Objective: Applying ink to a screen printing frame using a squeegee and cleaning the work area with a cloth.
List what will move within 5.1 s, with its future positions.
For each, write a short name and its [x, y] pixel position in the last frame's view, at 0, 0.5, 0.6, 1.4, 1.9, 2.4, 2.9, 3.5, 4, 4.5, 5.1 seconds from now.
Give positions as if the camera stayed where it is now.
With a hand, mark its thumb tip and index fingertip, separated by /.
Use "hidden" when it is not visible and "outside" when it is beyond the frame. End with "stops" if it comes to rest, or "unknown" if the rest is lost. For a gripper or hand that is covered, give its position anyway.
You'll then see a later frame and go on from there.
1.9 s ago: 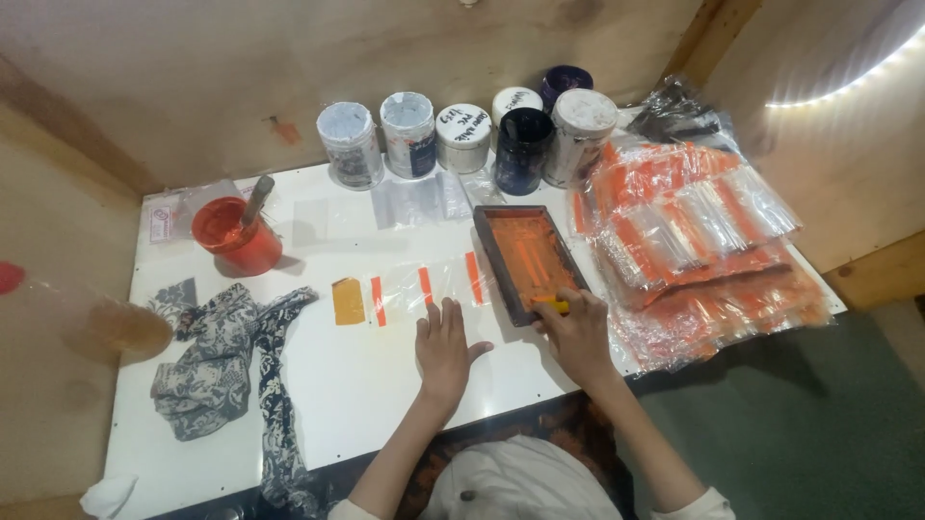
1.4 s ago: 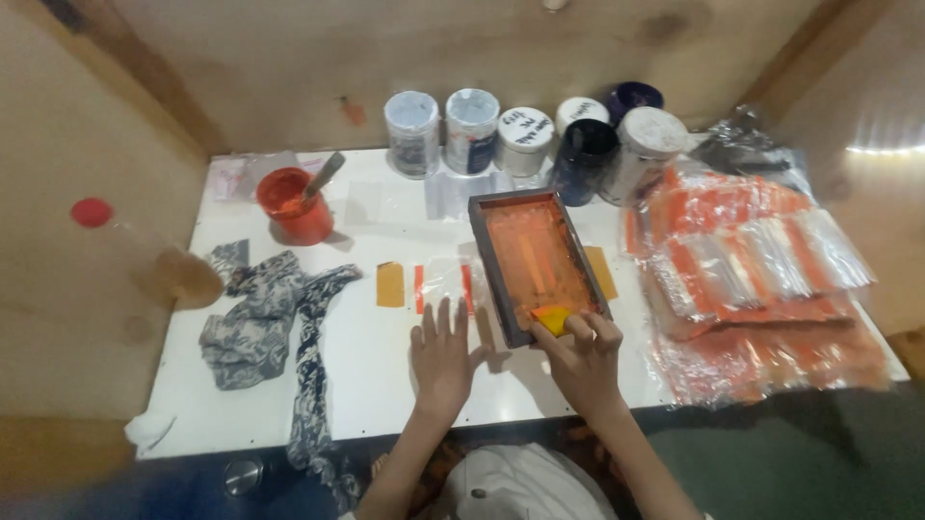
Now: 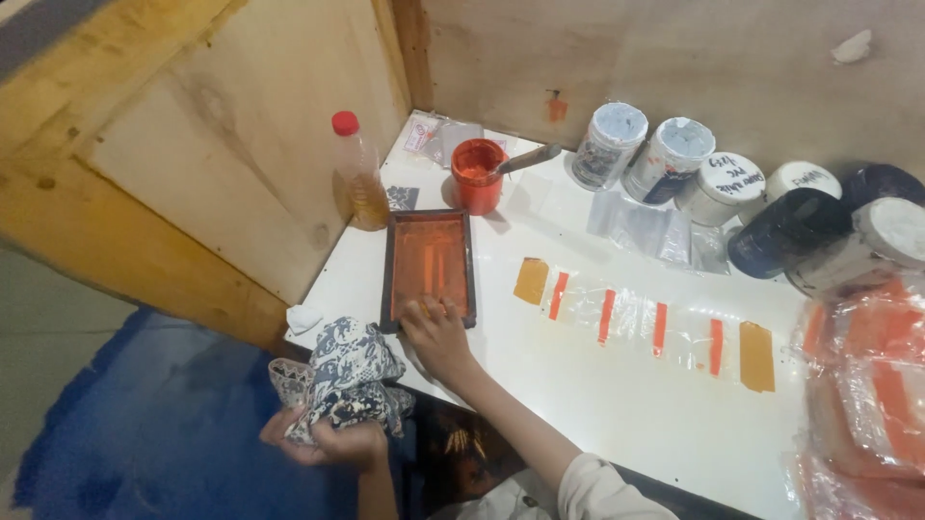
yellow squeegee: [443, 315] [421, 322] stops
black and white patterned cloth: [347, 383] [436, 408] [478, 408] [715, 464] [667, 447] [657, 444] [654, 450] [663, 460] [664, 451] [656, 448] [570, 440]
clear plastic strip with orange stripes: [633, 322] [633, 322] [633, 322] [633, 322] [630, 323] [631, 326] [626, 326] [633, 325] [631, 325] [645, 319] [658, 320]
left hand: [317, 419]/[304, 417] [434, 457]/[413, 454] [464, 453]/[453, 457] [697, 508]/[704, 488] [666, 350]/[682, 356] [672, 348]/[685, 352] [667, 349]/[681, 351] [686, 367]/[690, 349] [685, 356]/[684, 349] [708, 345]/[706, 347] [702, 311]/[705, 311]
right hand: [409, 327]/[407, 315] [473, 390]/[443, 386] [511, 401]/[501, 406] [767, 405]/[767, 404] [697, 372]/[701, 373] [692, 388]/[697, 367] [698, 398]/[703, 385] [698, 408]/[692, 390] [721, 403]/[717, 391] [702, 391]/[696, 378] [581, 374]/[574, 352]

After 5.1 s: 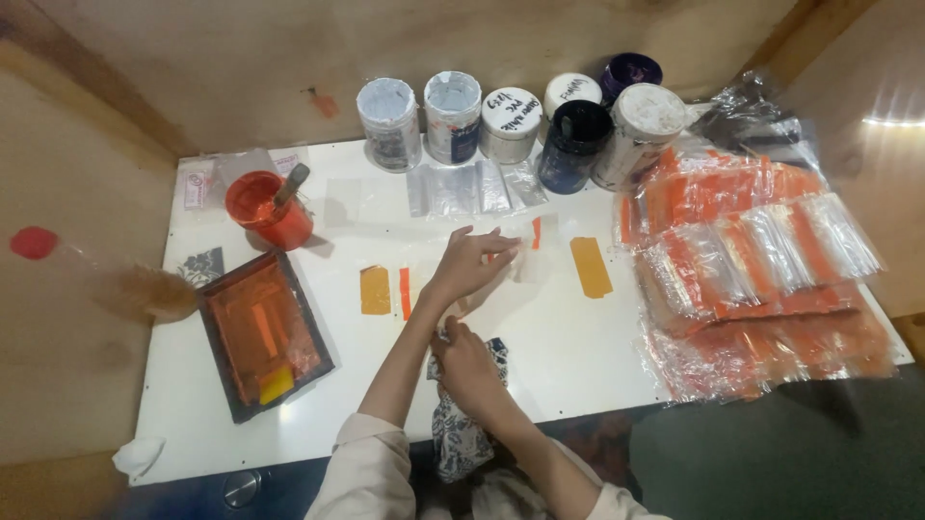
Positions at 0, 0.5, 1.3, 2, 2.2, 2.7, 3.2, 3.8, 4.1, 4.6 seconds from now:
black and white patterned cloth: [460, 416] [449, 418] [505, 382] [419, 428] [421, 416] [452, 440] [546, 401] [539, 406] [537, 404] [532, 405]
clear plastic strip with orange stripes: [484, 274] [478, 265] [473, 251] [469, 248] [463, 244] [475, 277] stops
left hand: [516, 249]/[522, 245] [510, 238]/[516, 237] [497, 223]/[502, 221] [487, 217]/[494, 215] [482, 221]/[490, 218] [536, 287]/[538, 278] [488, 306]/[496, 285] [486, 342]/[500, 309] stops
right hand: [448, 351]/[436, 332] [448, 359]/[433, 331] [523, 346]/[527, 305] [400, 358]/[392, 355] [419, 345]/[406, 325] [434, 387]/[445, 409] [560, 323]/[558, 304] [521, 322]/[517, 308] [515, 320]/[507, 310] [527, 318]/[523, 308]

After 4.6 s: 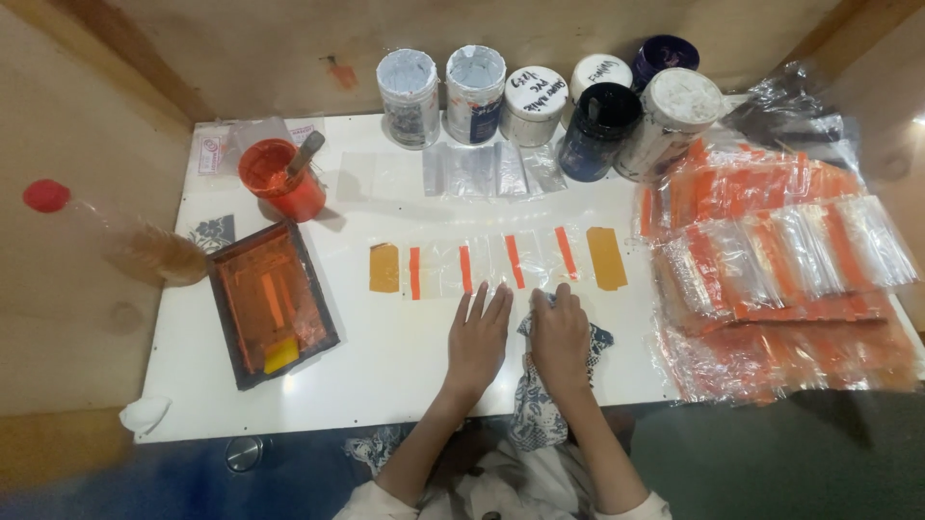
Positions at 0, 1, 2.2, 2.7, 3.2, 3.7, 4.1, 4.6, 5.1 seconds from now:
black and white patterned cloth: [538, 397] [535, 391] [523, 368] [531, 389] [555, 372] stops
clear plastic strip with orange stripes: [490, 264] [490, 264] [490, 264] [490, 264] [492, 269] [492, 268] [494, 269] [495, 265] [607, 206]
left hand: [497, 324]/[511, 295] [499, 328]/[511, 298] [502, 326]/[506, 310] [506, 330]/[510, 305] [408, 245]/[408, 241] [401, 242]/[399, 242] [401, 245]/[402, 249] [402, 240]/[402, 242] [486, 217]/[483, 220]
right hand: [540, 310]/[536, 299] [541, 300]/[538, 289] [496, 271]/[495, 273] [543, 327]/[548, 333] [593, 237]/[586, 230] [585, 235]/[583, 235] [590, 238]/[589, 235] [592, 235]/[590, 236] [773, 247]/[762, 254]

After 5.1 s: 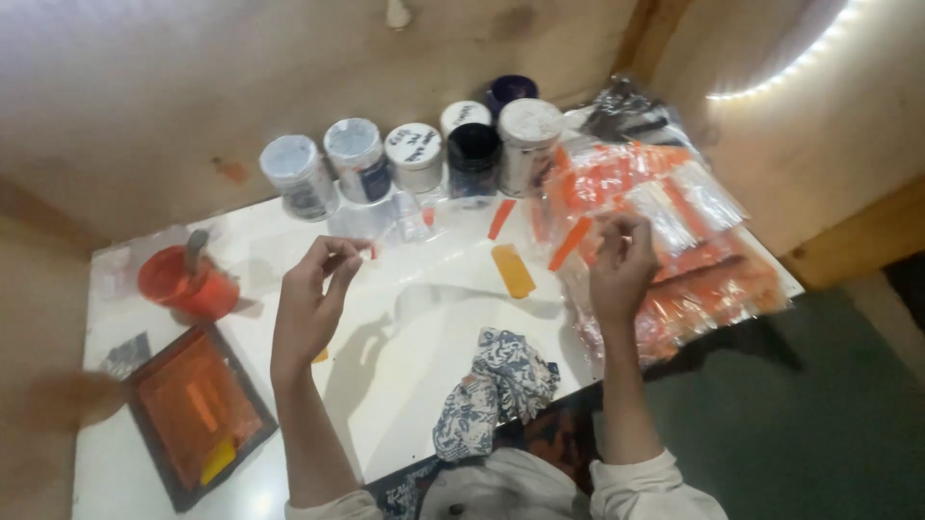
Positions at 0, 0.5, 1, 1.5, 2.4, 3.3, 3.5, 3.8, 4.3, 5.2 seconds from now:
black and white patterned cloth: [494, 390] [494, 390] [494, 390] [487, 379] [391, 369] [382, 385] [420, 325] [472, 327] [373, 396] [341, 422]
clear plastic strip with orange stripes: [462, 221] [666, 234] [642, 222] [633, 226] stops
left hand: [361, 257]/[362, 260] [555, 238]/[554, 239] [552, 233]/[548, 230] [493, 370]/[476, 322] [359, 391]/[323, 370] [356, 402]/[323, 381] [370, 400]/[341, 376] [380, 400]/[366, 380] [351, 414]/[333, 385] [375, 418]/[366, 380]
right hand: [614, 221]/[609, 229] [793, 162]/[793, 161] [726, 149]/[726, 143] [538, 314]/[537, 292] [352, 391]/[329, 359] [360, 370]/[335, 362] [422, 297]/[405, 279] [484, 312]/[479, 285] [376, 400]/[361, 395] [345, 262]/[339, 242]

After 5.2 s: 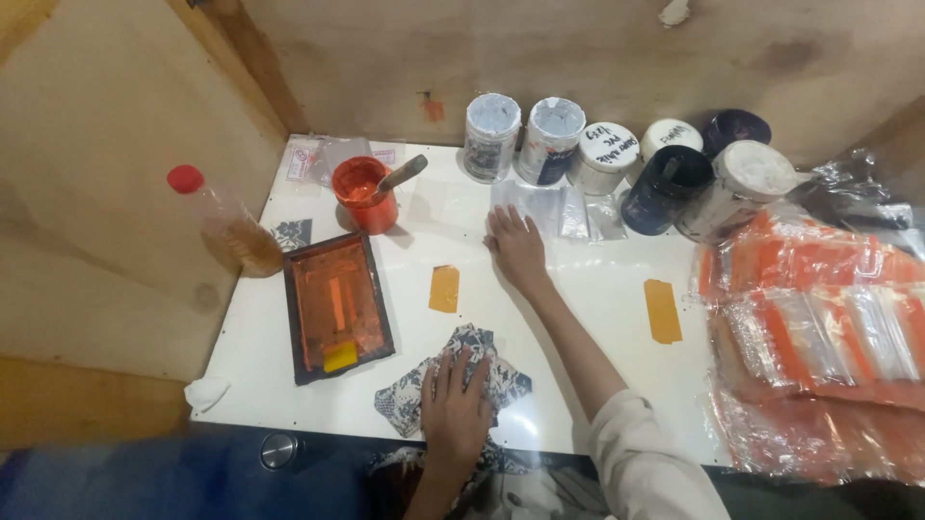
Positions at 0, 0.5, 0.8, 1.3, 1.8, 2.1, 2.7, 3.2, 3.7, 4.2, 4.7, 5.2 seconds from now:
black and white patterned cloth: [455, 387] [418, 387] [416, 400] [416, 400] [416, 400] [416, 400] [416, 400] [416, 400] [416, 400] [444, 401] [417, 396] [416, 394]
plain clear plastic strip: [546, 214] [533, 215] [508, 296] [563, 309] [562, 307] [559, 321] [556, 300] [554, 299] [554, 301] stops
left hand: [480, 396]/[486, 358] [440, 399]/[448, 361] [531, 349]/[482, 287] [501, 306]/[492, 306] [484, 300]/[483, 304] [481, 314]/[491, 309] [525, 340]/[514, 304] [522, 338]/[513, 303] [526, 348]/[517, 311] [454, 358]/[441, 327] [304, 341]/[304, 352] [286, 351]/[288, 356]
right hand: [490, 236]/[492, 215] [500, 218]/[499, 219] [516, 279]/[514, 283] [629, 285]/[631, 289] [623, 339]/[623, 337] [618, 353]/[618, 343] [599, 334]/[611, 311] [598, 334]/[612, 309] [594, 344]/[607, 314] [524, 372]/[524, 363] [426, 431]/[418, 395] [437, 417]/[419, 391]

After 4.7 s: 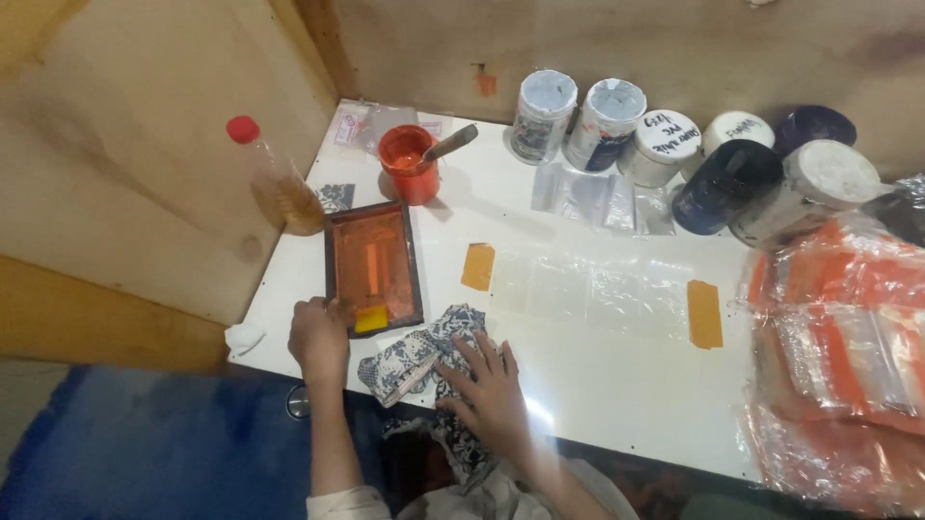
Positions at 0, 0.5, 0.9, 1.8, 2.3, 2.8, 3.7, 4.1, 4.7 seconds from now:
wooden screen printing frame with orange ink: [373, 270] [361, 261] [318, 268] [479, 292] [508, 288] stops
yellow squeegee: [371, 318] [353, 318] [314, 337] [465, 348] [498, 338] stops
black and white patterned cloth: [431, 364] [431, 363] [416, 336] [362, 271] stops
left hand: [328, 300]/[327, 310] [310, 305]/[312, 312] [265, 325]/[264, 319] [424, 317]/[423, 310] [461, 312]/[456, 309] [462, 313]/[458, 308] [462, 308]/[457, 308] [476, 335]/[461, 265] [460, 341]/[468, 259]
right hand: [435, 400]/[432, 364] [448, 390]/[434, 360] [421, 338]/[385, 318] [495, 386]/[527, 323] [523, 362]/[547, 323] [524, 361]/[549, 325] [525, 359]/[551, 324] [526, 360]/[554, 322] [517, 365]/[549, 318]

